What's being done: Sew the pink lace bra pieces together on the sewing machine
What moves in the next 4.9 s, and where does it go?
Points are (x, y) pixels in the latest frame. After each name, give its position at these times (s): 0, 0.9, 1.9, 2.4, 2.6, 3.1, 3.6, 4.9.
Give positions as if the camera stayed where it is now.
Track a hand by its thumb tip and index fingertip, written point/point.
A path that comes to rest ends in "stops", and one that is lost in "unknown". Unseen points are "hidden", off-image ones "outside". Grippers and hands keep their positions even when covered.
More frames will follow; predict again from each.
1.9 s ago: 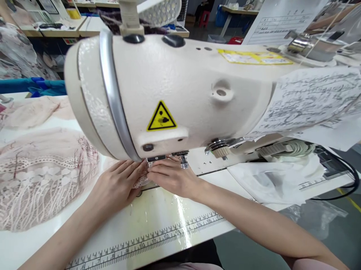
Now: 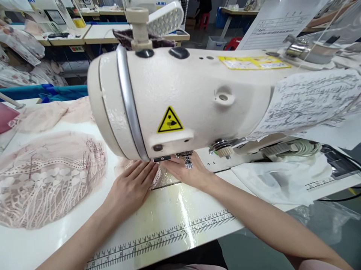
pink lace bra piece: (153, 173) (147, 174) (135, 162) stops
left hand: (150, 180)/(160, 166) (147, 177)/(156, 163) (146, 178)/(152, 170) (149, 178)/(158, 166) (150, 177)/(158, 165) (149, 177)/(159, 164) (153, 176)/(158, 163) (149, 175)/(162, 165)
right hand: (175, 160)/(161, 161) (162, 168)/(155, 169) (158, 170)/(155, 173) (160, 170)/(154, 175) (161, 169)/(155, 175) (161, 170)/(154, 176) (167, 165)/(160, 172) (168, 165)/(157, 161)

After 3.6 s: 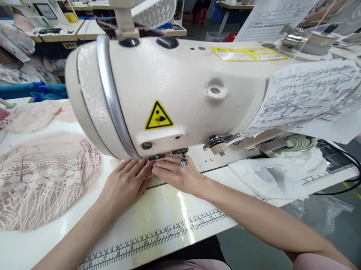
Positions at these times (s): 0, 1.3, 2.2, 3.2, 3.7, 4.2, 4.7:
right hand: (163, 164)/(157, 170) (165, 164)/(153, 160) (156, 173)/(151, 160) (157, 169)/(153, 157) (161, 166)/(154, 155) (166, 166)/(155, 156) (172, 165)/(155, 159)

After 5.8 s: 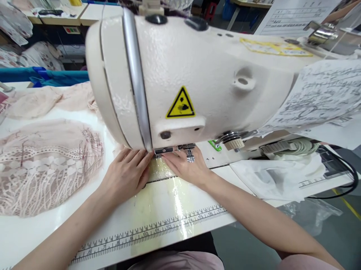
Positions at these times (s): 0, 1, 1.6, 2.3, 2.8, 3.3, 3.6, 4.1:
pink lace bra piece: (49, 167) (49, 167) (49, 169) (154, 212) (148, 197) (144, 191) (144, 190) (142, 187)
left hand: (149, 167)/(153, 152) (74, 181)/(72, 160) (82, 201)/(78, 191) (160, 209)/(159, 185) (152, 181)/(163, 167) (151, 171)/(159, 153) (150, 169)/(159, 151) (150, 168)/(159, 153)
right hand: (167, 159)/(159, 150) (165, 161)/(164, 152) (167, 156)/(161, 151) (176, 158)/(160, 162) (173, 158)/(165, 166) (171, 158)/(162, 160) (171, 155)/(163, 159) (172, 155)/(165, 159)

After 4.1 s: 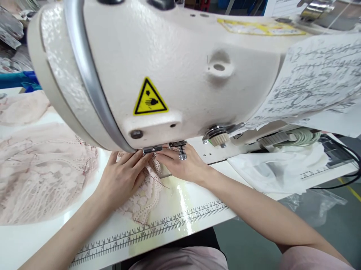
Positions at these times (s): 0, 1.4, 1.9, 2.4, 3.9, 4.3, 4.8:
pink lace bra piece: (140, 187) (142, 176) (138, 169) (142, 170) (141, 169) (141, 169) (146, 167)
left hand: (145, 168)/(153, 152) (120, 219)/(126, 201) (132, 188)/(130, 169) (137, 168)/(144, 171) (133, 171)/(150, 155) (134, 171)/(150, 154) (142, 169)/(152, 154)
right hand: (166, 153)/(159, 158) (168, 165)/(159, 168) (161, 169)/(160, 170) unknown

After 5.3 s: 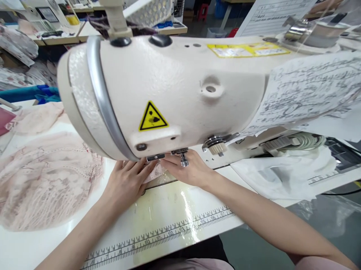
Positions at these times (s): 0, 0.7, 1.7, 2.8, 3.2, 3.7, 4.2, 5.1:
pink lace bra piece: (149, 172) (145, 174) (145, 170) (143, 167) (133, 165) (132, 164) (142, 174) (144, 178)
left hand: (147, 173)/(156, 159) (138, 175)/(155, 163) (138, 175)/(152, 162) (147, 175)/(154, 163) (142, 175)/(154, 165) (140, 173)/(150, 166) (139, 180)/(146, 171) (144, 183)/(155, 163)
right hand: (170, 159)/(165, 164) (162, 168)/(156, 171) (158, 170)/(157, 173) (172, 160)/(161, 160) (171, 161)/(159, 160) (165, 162)/(159, 164) (157, 179)/(152, 177) (152, 191)/(153, 190)

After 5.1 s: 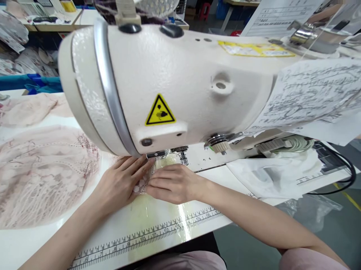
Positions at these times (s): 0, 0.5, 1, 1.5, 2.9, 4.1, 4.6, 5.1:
pink lace bra piece: (141, 175) (141, 177) (141, 177) (143, 175) (141, 168) (130, 160) (126, 158) (123, 158)
left hand: (141, 181)/(153, 161) (139, 179)/(152, 162) (140, 178)/(151, 160) (146, 179)/(152, 159) (144, 174)/(147, 169) (143, 171)/(150, 160) stops
right hand: (149, 188)/(151, 188) (148, 190)/(150, 189) (149, 187)/(151, 187) (155, 179)/(157, 182) (156, 173)/(153, 176) (164, 160)/(156, 161) unknown

